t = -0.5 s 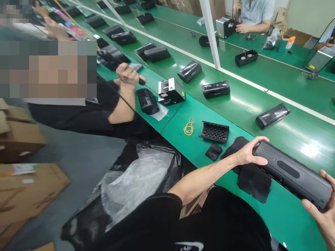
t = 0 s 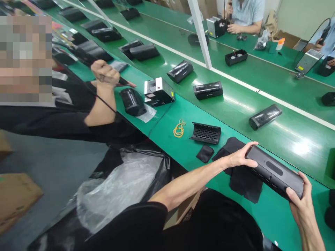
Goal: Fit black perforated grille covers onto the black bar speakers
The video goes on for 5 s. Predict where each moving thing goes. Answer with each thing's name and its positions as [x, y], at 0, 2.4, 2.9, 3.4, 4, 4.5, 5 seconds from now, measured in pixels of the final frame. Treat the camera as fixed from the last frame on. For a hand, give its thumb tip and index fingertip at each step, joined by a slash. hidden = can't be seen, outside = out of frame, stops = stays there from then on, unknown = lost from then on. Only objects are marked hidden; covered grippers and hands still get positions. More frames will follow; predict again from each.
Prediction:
black perforated grille cover: [206, 133] [208, 137] [204, 137] [250, 177] [260, 183] [262, 190] [257, 192]
black mesh cloth sheet: hidden [253, 187] [253, 185] [254, 181] [262, 183] [272, 196] [259, 195]
left hand: [258, 168]/[259, 147] [202, 138]/[196, 140] [184, 133]/[184, 134] [244, 167]/[240, 170] [244, 173]/[243, 172] [247, 180]/[245, 179] [252, 197]/[248, 184]
right hand: [287, 187]/[298, 173] [258, 192]/[267, 198] unknown

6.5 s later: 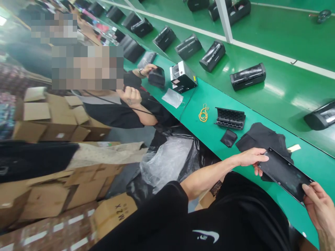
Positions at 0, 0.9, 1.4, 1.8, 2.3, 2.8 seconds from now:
black perforated grille cover: [285, 174] [285, 174] [287, 174] [287, 175] [288, 176] [281, 155]
black mesh cloth sheet: [284, 175] [285, 175] [286, 175] [286, 175] [288, 177] [280, 156]
left hand: [271, 161]/[266, 161] [270, 162]/[268, 160] [268, 162]/[267, 160] [269, 162]/[267, 161] [267, 152]/[269, 159] [279, 136]/[292, 162]
right hand: [302, 184]/[308, 186] [308, 184]/[311, 185] [307, 185]/[311, 187] [308, 184]/[309, 184] [315, 185]/[315, 185] outside

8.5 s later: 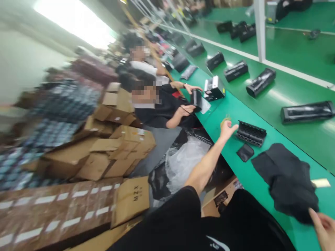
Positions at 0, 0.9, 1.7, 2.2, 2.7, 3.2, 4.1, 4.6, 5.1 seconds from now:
black perforated grille cover: [251, 134] [272, 166] [296, 191] [307, 212] [307, 214] [309, 218] [311, 217] stops
black mesh cloth sheet: [299, 205] outside [305, 215] [306, 210] [305, 214] [308, 217] [309, 216] stops
left hand: [237, 126]/[232, 124] [265, 150]/[262, 147] [298, 182]/[295, 180] [295, 182]/[293, 180] [297, 193]/[294, 184] [296, 192]/[294, 185] [297, 190]/[299, 184] [294, 188]/[295, 179] [294, 189]/[295, 178]

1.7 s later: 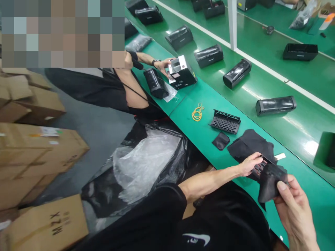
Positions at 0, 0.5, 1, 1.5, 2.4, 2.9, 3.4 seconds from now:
black perforated grille cover: [264, 167] [273, 181] [272, 182] [274, 184] stops
left hand: [266, 160]/[263, 160] [264, 160]/[261, 160] [266, 168]/[263, 163] [265, 167]/[263, 163] stops
right hand: [281, 182]/[280, 180] [287, 193]/[293, 200] [285, 196]/[291, 197] [288, 195]/[291, 197] [290, 195]/[292, 197] [290, 194]/[292, 197] [291, 193]/[292, 195]

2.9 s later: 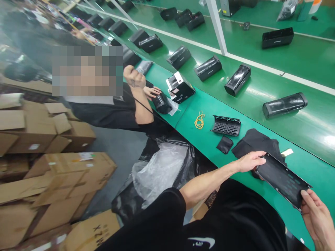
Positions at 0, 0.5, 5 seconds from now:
black bar speaker: [285, 105] [285, 105] outside
left hand: [268, 162]/[269, 155] [268, 163]/[269, 155] [310, 125]/[310, 102]
right hand: [301, 190]/[305, 192] [302, 188]/[305, 191] [331, 183]/outside

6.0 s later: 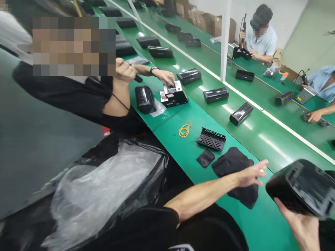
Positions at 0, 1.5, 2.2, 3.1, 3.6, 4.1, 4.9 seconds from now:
black bar speaker: [303, 190] [272, 198] [277, 223] [288, 225] hidden hidden hidden
black perforated grille cover: hidden [263, 209] [279, 225] hidden hidden hidden hidden
black perforated grille cover: [211, 139] [211, 139] [211, 139] [211, 139] [211, 139] [213, 143] [210, 148]
black mesh cloth sheet: hidden hidden hidden hidden [244, 189] [244, 189] [255, 201]
left hand: [266, 175]/[271, 163] [252, 188]/[257, 164] [270, 204]/[273, 194] [294, 203]/[291, 199] unknown
right hand: [283, 190]/[288, 178] [284, 223]/[293, 206] [289, 238]/[284, 235] [285, 239]/[304, 230] unknown

